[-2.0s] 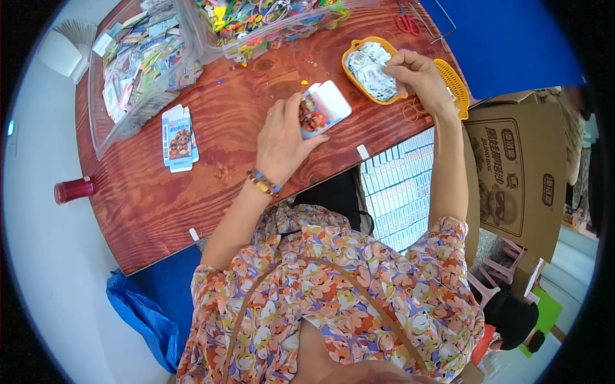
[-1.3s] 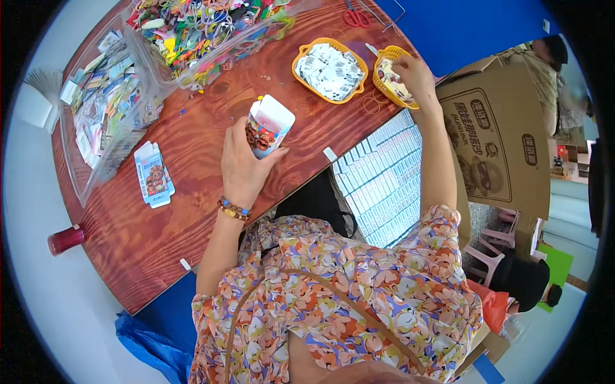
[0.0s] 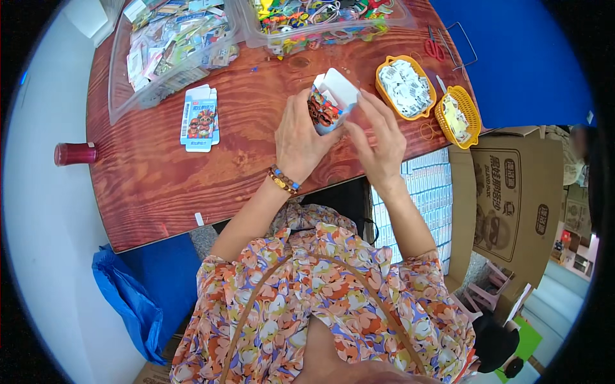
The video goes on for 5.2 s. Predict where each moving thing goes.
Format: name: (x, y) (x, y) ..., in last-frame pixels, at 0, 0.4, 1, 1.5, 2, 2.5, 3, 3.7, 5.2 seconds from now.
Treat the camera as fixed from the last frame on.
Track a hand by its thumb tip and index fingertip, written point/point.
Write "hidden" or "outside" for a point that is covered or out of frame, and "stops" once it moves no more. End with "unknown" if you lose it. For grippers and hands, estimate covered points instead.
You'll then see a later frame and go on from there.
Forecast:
small blue cartoon box: (329, 104) (329, 108) (310, 146) (311, 158) (310, 158) (305, 158) (310, 157) (366, 193) hidden
small blue cartoon box: (199, 120) (199, 120) (199, 120) (199, 120) (199, 120) (199, 120) (199, 120) (199, 120) (266, 127)
left hand: (342, 128)/(314, 91) (333, 130)/(307, 90) (306, 147)/(302, 119) (306, 161)/(302, 130) (307, 162)/(292, 124) (305, 164)/(293, 122) (305, 157)/(300, 127) (344, 197)/(351, 166) (279, 154)/(237, 110)
right hand: (349, 121)/(360, 98) (338, 117)/(346, 98) (325, 130)/(319, 119) (328, 135)/(318, 128) (326, 139)/(313, 130) (325, 144)/(314, 131) (330, 149)/(322, 126) (376, 189)/(371, 167) (337, 138)/(331, 125)

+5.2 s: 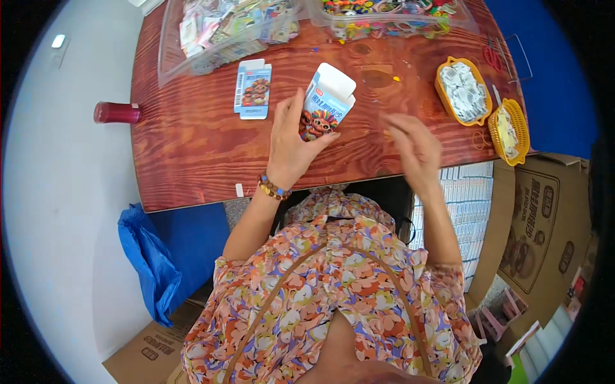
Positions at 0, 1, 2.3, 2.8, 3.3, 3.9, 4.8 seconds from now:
small blue cartoon box: (324, 108) (342, 145) (346, 161) (346, 161) (348, 164) (349, 163) (315, 124)
left hand: (333, 138)/(297, 87) (339, 142)/(326, 107) (343, 155)/(336, 123) (346, 155)/(337, 112) (346, 159)/(350, 128) (345, 156)/(350, 123) (338, 145)/(288, 95)
right hand: (394, 132)/(390, 117) (368, 122)/(359, 114) (370, 132)/(357, 123) (370, 137)/(361, 126) (369, 151)/(359, 132) (373, 149)/(363, 134) (335, 114)/(323, 111)

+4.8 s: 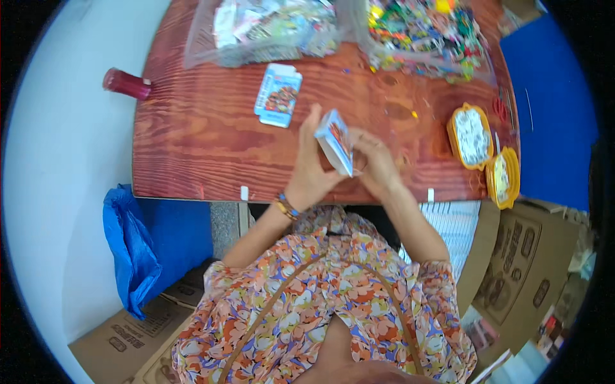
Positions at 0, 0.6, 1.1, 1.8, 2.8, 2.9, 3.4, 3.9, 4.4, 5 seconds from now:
small blue cartoon box: (335, 142) (286, 129) (301, 108) (346, 111) (343, 106) (346, 96) (348, 100) (347, 105) (370, 130) (394, 156)
pale green card packet: hidden hidden (311, 20) (352, 105) (345, 101) (348, 91) (350, 96) (349, 101) (376, 125) (398, 150)
small round trinket: hidden hidden hidden hidden (395, 26) (386, 45) hidden hidden hidden hidden
left hand: (354, 167)/(318, 109) (304, 151)/(276, 116) (316, 130)/(282, 101) (350, 131)/(328, 88) (351, 131)/(327, 90) (353, 120)/(328, 80) (354, 124)/(329, 85) (353, 130)/(332, 87) (379, 158)/(363, 118) (397, 181)/(388, 138)
right hand: (354, 136)/(342, 131) (288, 21)/(283, 17) (339, 8)/(335, 2) (379, 116)/(375, 101) (400, 23)/(398, 28) (392, 40)/(387, 43) (392, 39)/(389, 35) (380, 46)/(378, 33) (455, 116)/(455, 106) (476, 139)/(476, 141)

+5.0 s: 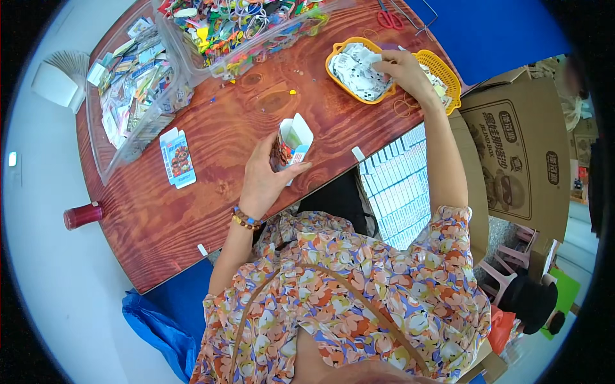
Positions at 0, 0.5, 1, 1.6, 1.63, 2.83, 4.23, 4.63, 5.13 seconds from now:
small blue cartoon box: (291, 145) (311, 121) (288, 128) (288, 130) (288, 130) (276, 122) (280, 174) stops
pale green card packet: (292, 137) (291, 128) (289, 120) hidden hidden (275, 116) hidden hidden hidden
small white sachet: (375, 60) (318, 103) hidden hidden hidden hidden hidden hidden hidden
left hand: (307, 166)/(278, 133) (319, 144)/(291, 108) (309, 146)/(277, 117) (305, 149)/(274, 120) (305, 149)/(274, 120) (297, 136)/(256, 111) (274, 176)/(264, 153) (275, 175)/(255, 150) (275, 174)/(267, 147)
right hand: (373, 67)/(375, 69) (325, 106)/(323, 95) (428, 70)/(427, 66) (436, 72)/(435, 70) (438, 72)/(437, 68) (290, 141)/(289, 121) (290, 146)/(279, 141) (294, 151)/(281, 145) (297, 162)/(280, 148)

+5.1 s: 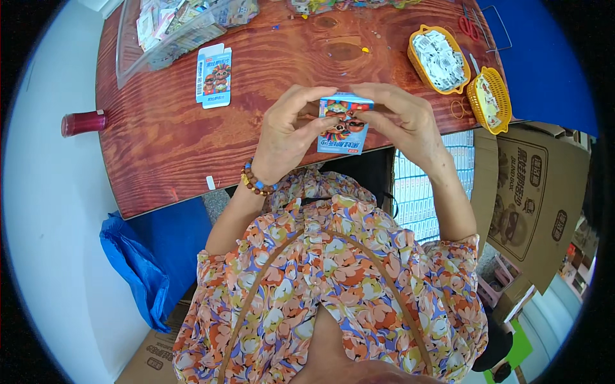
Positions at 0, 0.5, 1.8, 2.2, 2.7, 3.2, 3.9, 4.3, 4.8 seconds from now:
small blue cartoon box: (213, 76) (213, 76) (213, 76) (217, 75) (258, 89) (301, 98) (301, 103) (303, 114) (309, 128)
left hand: (333, 121)/(337, 90) (346, 127)/(348, 100) (298, 100)/(296, 74) (233, 86)/(187, 72) (242, 89)/(227, 66) (304, 125)/(277, 77) (296, 111)/(276, 82) (301, 116)/(286, 87) (307, 123)/(292, 93)
right hand: (363, 117)/(352, 95) (368, 121)/(362, 103) (433, 133)/(435, 132) (446, 140)/(453, 134) (446, 114)/(445, 102) (318, 86)/(311, 86) (323, 94)/(319, 75) (320, 94)/(314, 81) (328, 90)/(315, 85)

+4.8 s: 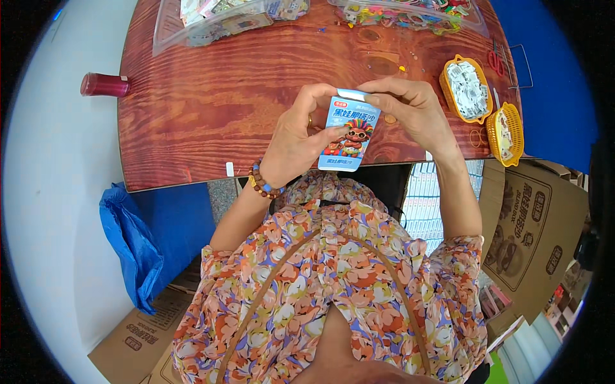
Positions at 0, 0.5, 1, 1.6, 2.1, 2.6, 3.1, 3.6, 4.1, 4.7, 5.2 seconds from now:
small blue cartoon box: (349, 132) (351, 135) (352, 137) (349, 134) (223, 75) (243, 82) (264, 65) (298, 60) (308, 68) (318, 32) (322, 36)
dark blue printed card packet: hidden hidden hidden hidden hidden outside (281, 19) (307, 57) (314, 68) (326, 34) (328, 37)
left hand: (344, 127)/(335, 96) (346, 130)/(334, 91) (347, 133)/(342, 100) (341, 122)/(335, 92) (274, 85)/(229, 61) (280, 103)/(242, 75) (290, 86)/(250, 57) (312, 86)/(272, 43) (322, 97)/(291, 59) (329, 63)/(297, 24) (334, 68)/(303, 29)
right hand: (370, 100)/(359, 93) (372, 109)/(360, 95) (369, 124)/(363, 98) (368, 105)/(364, 102) (280, 3)/outside outside outside/(313, 2) (337, 43)/(338, 33) outside outside outside

